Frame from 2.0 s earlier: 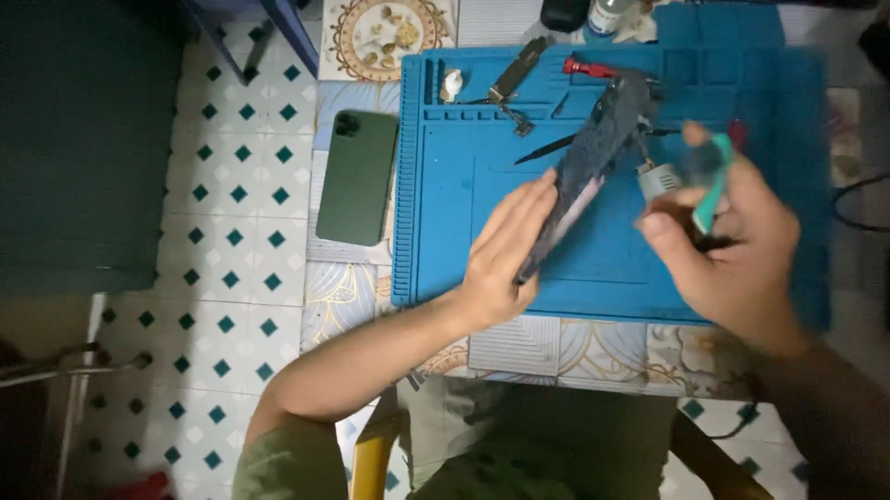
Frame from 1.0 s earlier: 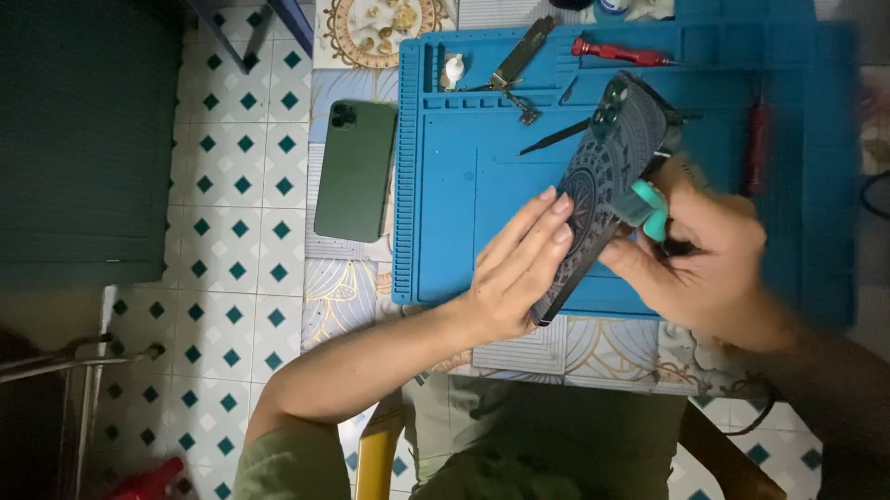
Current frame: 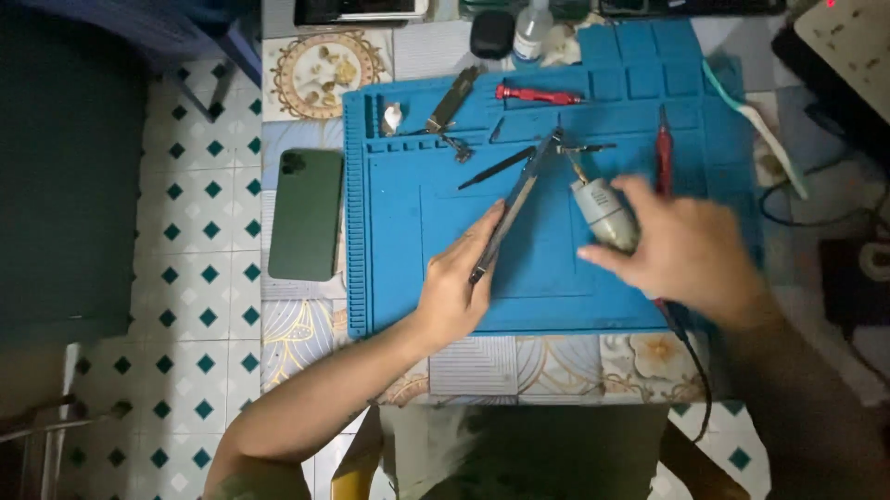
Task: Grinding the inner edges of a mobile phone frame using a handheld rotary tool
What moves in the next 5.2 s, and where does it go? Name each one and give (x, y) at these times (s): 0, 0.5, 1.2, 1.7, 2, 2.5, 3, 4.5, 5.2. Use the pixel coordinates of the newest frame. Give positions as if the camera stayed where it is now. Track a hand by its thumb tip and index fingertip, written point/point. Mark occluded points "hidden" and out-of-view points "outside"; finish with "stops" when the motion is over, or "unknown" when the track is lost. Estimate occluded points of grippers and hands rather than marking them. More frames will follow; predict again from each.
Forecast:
phone frame with patterned back: (516, 206) (535, 208) (530, 212) (524, 206) stops
grey handheld rotary tool: (616, 228) (666, 213) (690, 224) (708, 285) (653, 310) (628, 316) (614, 326) (623, 307) (624, 312)
left hand: (488, 254)/(496, 209) (504, 259)/(513, 213) (508, 254)/(516, 214) (502, 247)/(509, 209) (495, 252)/(505, 212) stops
right hand: (591, 242)/(611, 188) (652, 214)/(654, 167) (698, 214)/(666, 192) (723, 269)/(694, 253) (621, 347)/(624, 280) (592, 341)/(602, 307) (586, 346)/(587, 315) (593, 328)/(595, 294) (595, 331)/(598, 297)

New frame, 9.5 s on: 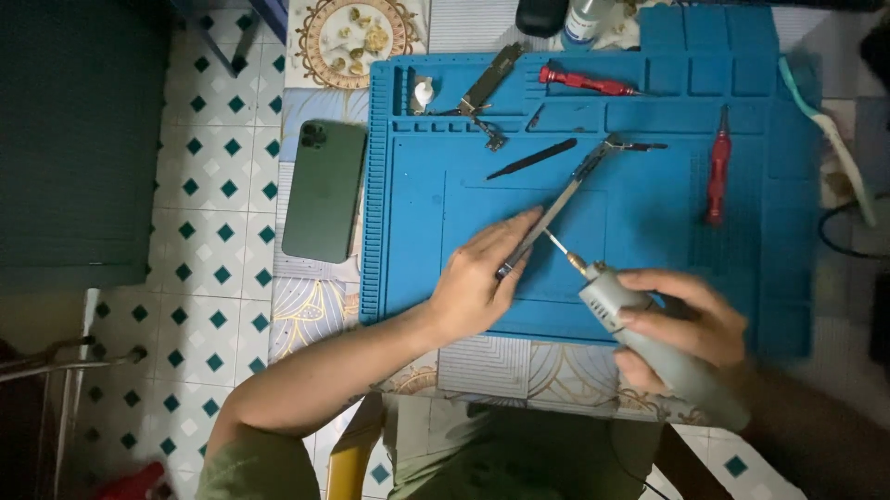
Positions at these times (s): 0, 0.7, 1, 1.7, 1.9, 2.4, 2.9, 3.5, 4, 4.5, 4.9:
right hand: (617, 348)/(624, 318) (615, 343)/(629, 312) (620, 337)/(633, 308) (624, 338)/(639, 304) (627, 334)/(640, 303) (626, 339)/(639, 301) (628, 343)/(640, 306) (631, 338)/(645, 309) (630, 341)/(640, 308) (629, 334)/(642, 308) (628, 343)/(638, 313)

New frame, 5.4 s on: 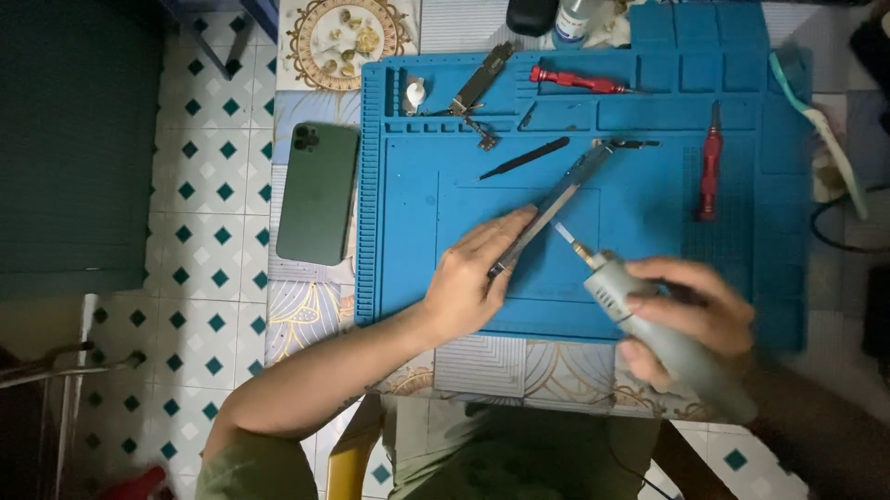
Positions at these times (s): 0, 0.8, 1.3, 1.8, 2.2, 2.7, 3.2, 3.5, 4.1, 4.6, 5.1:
phone frame with patterned back: (551, 208) (551, 208) (551, 209) (550, 208) (550, 206) (555, 209) (555, 209) (555, 208) (554, 208) (572, 237) (572, 242)
grey handheld rotary tool: (665, 336) (665, 334) (650, 350) (658, 338) (655, 339) (666, 328) (670, 323) (668, 327) (645, 358) (747, 331) (756, 295)
left hand: (508, 259)/(529, 214) (509, 259)/(530, 214) (510, 259)/(529, 216) (506, 260)/(529, 216) (508, 260)/(527, 216) (509, 260)/(532, 218) (509, 262)/(534, 217) (505, 263)/(532, 216) (509, 262)/(533, 217) (519, 292)/(548, 243) (523, 298)/(552, 248)
right hand: (627, 336)/(639, 308) (624, 337)/(639, 301) (615, 345)/(625, 317) (620, 336)/(633, 305) (616, 340)/(630, 307) (624, 325)/(637, 294) (627, 320)/(640, 291) (625, 329)/(640, 295) (606, 357)/(615, 324) (730, 347)/(741, 293) (709, 310)/(764, 259)

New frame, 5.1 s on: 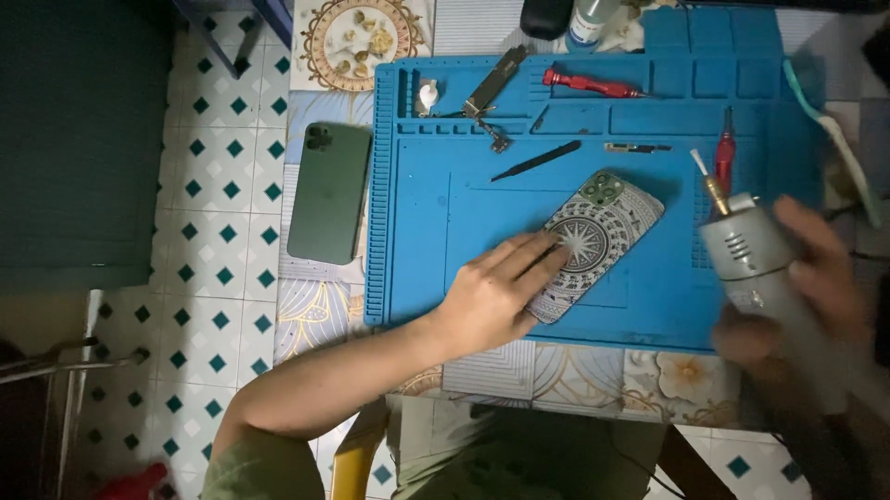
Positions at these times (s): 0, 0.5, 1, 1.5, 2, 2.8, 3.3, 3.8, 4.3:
phone frame with patterned back: (585, 246) (565, 224) (567, 218) (565, 222) (564, 223) (564, 224) (563, 222) (556, 212) (567, 208)
grey handheld rotary tool: (772, 303) (735, 338) (694, 349) (688, 356) (675, 383) (671, 386) (681, 367) (694, 372) (735, 292)
left hand: (534, 301)/(565, 251) (530, 288)/(546, 227) (531, 285)/(548, 227) (528, 286)/(546, 229) (530, 285)/(548, 226) (532, 282)/(550, 227) (530, 285)/(549, 225) (528, 270)/(543, 216) (520, 246)/(502, 205)
right hand: (723, 316)/(781, 266) (668, 316)/(731, 298) (624, 346)/(651, 317) (616, 351)/(637, 323) (604, 368)/(621, 343) (599, 371)/(617, 347) (608, 359)/(628, 336) (628, 354)/(663, 328) (664, 263)/(711, 253)

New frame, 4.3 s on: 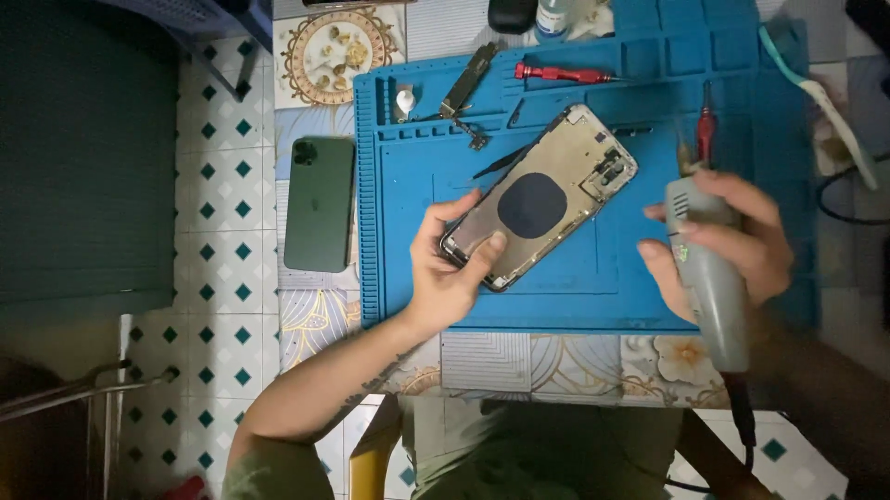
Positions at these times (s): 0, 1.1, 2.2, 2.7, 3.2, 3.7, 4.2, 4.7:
phone frame with patterned back: (538, 199) (543, 200) (559, 277) (551, 280) (583, 268) (538, 197) (545, 212) (549, 215)
grey handheld rotary tool: (711, 268) (678, 264) (672, 321) (672, 320) (685, 302) (682, 308) (661, 357) (657, 351)
left hand: (495, 240)/(476, 201) (497, 243)/(468, 215) (519, 287)/(504, 296) (511, 291)/(498, 309) (493, 285)/(506, 261) (499, 247)/(500, 228) (512, 269)/(526, 220) (514, 274)/(526, 219)
right hand: (640, 244)/(682, 231) (612, 245)/(635, 225) (684, 293)/(665, 274) (649, 276)/(628, 234) (654, 252)/(636, 220) (633, 304)/(650, 275) (607, 359)/(623, 325) (602, 357)/(611, 327)

